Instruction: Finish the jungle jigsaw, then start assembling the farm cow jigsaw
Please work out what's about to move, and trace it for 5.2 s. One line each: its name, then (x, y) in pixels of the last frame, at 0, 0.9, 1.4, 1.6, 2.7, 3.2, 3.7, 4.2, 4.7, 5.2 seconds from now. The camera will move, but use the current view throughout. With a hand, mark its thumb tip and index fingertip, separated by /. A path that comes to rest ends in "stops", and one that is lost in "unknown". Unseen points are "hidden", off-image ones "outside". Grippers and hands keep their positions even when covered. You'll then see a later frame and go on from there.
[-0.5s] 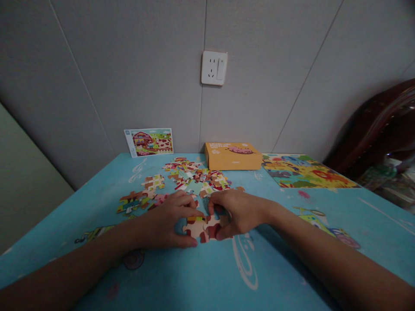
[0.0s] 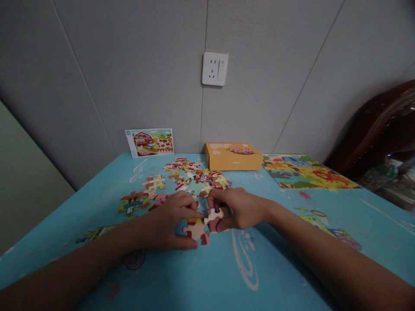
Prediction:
cow jigsaw piece with yellow-green edge: (197, 230) (198, 240) stops
cow jigsaw piece with large brown patches: (214, 219) (217, 206) (217, 205) (217, 205) (214, 205) (214, 205) hidden hidden hidden hidden
cow jigsaw piece with round brown spot: (196, 204) (196, 204) (196, 204) (188, 204) (193, 209) (193, 210) (192, 209) (194, 209) (201, 205) (218, 235)
yellow-green and brown jigsaw piece: hidden hidden (237, 196) hidden hidden hidden (250, 193) stops
left hand: (193, 249)/(205, 225) (190, 210)/(194, 200) (187, 204)/(184, 194) (189, 206)/(188, 197) (184, 202)/(194, 199) (184, 205)/(192, 199) (189, 208)/(193, 204) (183, 209)/(189, 204) (199, 237)/(195, 217) (195, 259)/(195, 233)
right hand: (220, 231)/(212, 211) (217, 200)/(218, 198) (231, 179)/(230, 181) (219, 186)/(223, 189) (213, 196)/(207, 189) (210, 217)/(203, 197) (214, 198)/(207, 192) (200, 217)/(199, 203) (205, 214)/(208, 198) (224, 230)/(216, 218)

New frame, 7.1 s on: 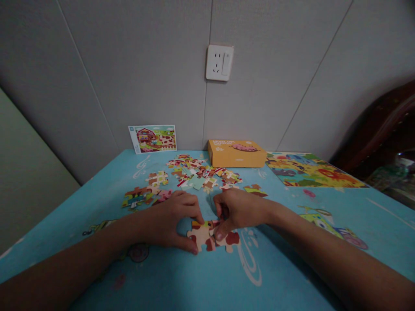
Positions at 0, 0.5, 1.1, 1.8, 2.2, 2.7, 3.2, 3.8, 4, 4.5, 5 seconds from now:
cow jigsaw piece with yellow-green edge: (202, 236) (202, 235) (202, 234) (203, 231) (201, 230) (199, 228) (194, 227) (194, 227) (194, 226) stops
cow jigsaw piece with round brown spot: (227, 237) (225, 236) (223, 235) (222, 231) (220, 230) (223, 223) (226, 215) (226, 216) (225, 215) (233, 221) (234, 227)
left hand: (198, 255)/(199, 229) (199, 256)/(201, 229) (192, 251)/(203, 226) (190, 244)/(202, 223) (198, 248)/(199, 221) (187, 237)/(206, 223) (181, 217)/(196, 213) (188, 247)/(197, 218) (190, 245)/(196, 217) (195, 248)/(197, 216) (194, 247)/(197, 216)
right hand: (216, 244)/(222, 218) (218, 220)/(226, 212) (234, 256)/(230, 224) (234, 247)/(229, 221) (232, 246)/(220, 215) (233, 237)/(230, 216) (230, 214)/(226, 206) (225, 200)/(227, 195) (235, 232)/(224, 206) (233, 227)/(229, 204) (242, 233)/(224, 210)

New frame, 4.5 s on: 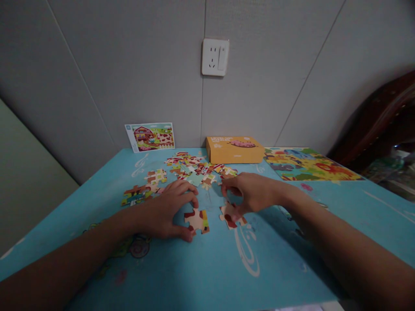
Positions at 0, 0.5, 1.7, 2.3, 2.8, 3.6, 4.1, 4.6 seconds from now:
cow jigsaw piece with yellow-green edge: (196, 221) (196, 221) (195, 223) (195, 223) (197, 223) (205, 219) (209, 225) (215, 219)
cow jigsaw piece with round brown spot: (232, 216) (232, 222) (240, 227) (234, 225) (227, 223) (230, 226) (203, 213) (194, 209)
left hand: (194, 243)/(196, 212) (194, 243)/(196, 212) (189, 217)/(192, 212) (190, 237)/(189, 215) (189, 245)/(191, 217) (197, 231)/(197, 214) (202, 213)/(201, 214) (195, 199)/(185, 216)
right hand: (232, 222)/(227, 200) (240, 227)/(223, 206) (233, 223)/(240, 212) (246, 250)/(233, 219) (236, 242)/(226, 220) (234, 246)/(229, 221) (201, 205)/(200, 200) (212, 231)/(216, 210)

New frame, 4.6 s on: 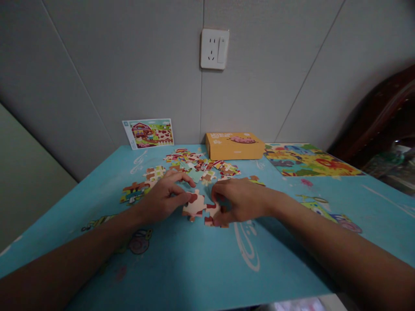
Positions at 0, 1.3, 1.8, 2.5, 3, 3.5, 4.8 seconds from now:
cow jigsaw piece with yellow-green edge: (215, 215) (215, 208) (211, 208) (210, 208) (210, 208) (211, 208) (215, 213)
cow jigsaw piece with round brown spot: (194, 205) (190, 208) (193, 210) (193, 212) (194, 212) (192, 211) (194, 214)
left hand: (195, 195)/(185, 212) (193, 219)/(202, 201) (203, 219)/(202, 214) (200, 223)/(211, 219) (198, 219)/(208, 219) (194, 221)/(204, 213) (195, 227)/(202, 216)
right hand: (212, 226)/(216, 206) (220, 216)/(213, 202) (215, 217)/(209, 204) (215, 217)/(210, 204) (215, 217)/(209, 204) (215, 218)/(210, 204) (215, 210)/(215, 208)

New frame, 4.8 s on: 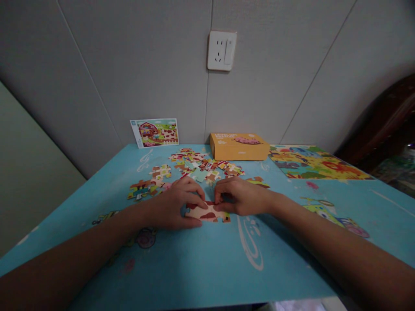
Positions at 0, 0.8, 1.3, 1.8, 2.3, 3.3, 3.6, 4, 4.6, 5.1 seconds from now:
cow jigsaw piece with large brown patches: hidden hidden (233, 182) (233, 182) (229, 180) (232, 179) (230, 179) (232, 178) (204, 177) (204, 177)
left hand: (199, 225)/(206, 214) (199, 225)/(207, 213) (198, 197)/(202, 191) (196, 199)/(198, 186) (197, 195)/(196, 182) (195, 196)/(195, 183) (195, 196)/(196, 183) (195, 196)/(196, 183) (193, 179)/(194, 185) (193, 179)/(192, 190)
right hand: (219, 209)/(219, 207) (218, 196)/(221, 195) (238, 166)/(236, 161) (235, 168)/(231, 165) (221, 182)/(221, 175) (227, 186)/(228, 178) (229, 186)/(230, 175) (227, 181)/(232, 182) (210, 180)/(213, 190) (214, 180)/(215, 194)

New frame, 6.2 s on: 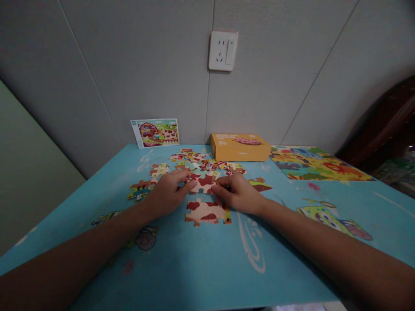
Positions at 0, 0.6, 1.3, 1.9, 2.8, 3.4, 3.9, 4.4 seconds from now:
cow jigsaw piece with yellow-green edge: (219, 213) (214, 212) (219, 205) (220, 205) (224, 205) stops
cow jigsaw piece with large brown patches: (203, 183) (197, 180) (195, 180) (194, 190) (188, 203) (188, 206) (187, 206) (186, 202)
cow jigsaw piece with round brown spot: (198, 211) (197, 211) (203, 207) (204, 207) stops
left hand: (195, 181)/(194, 184) (189, 177)/(193, 173) (188, 178)/(191, 172) (190, 180)/(189, 182) (187, 221)/(200, 199) (189, 221)/(192, 212) (188, 219)/(191, 212) (186, 213)/(192, 201)
right hand: (213, 188)/(219, 201) (207, 220)/(203, 194) (214, 218)/(211, 203) (217, 218)/(216, 204) (218, 220)/(212, 202) (218, 216)/(215, 202) stops

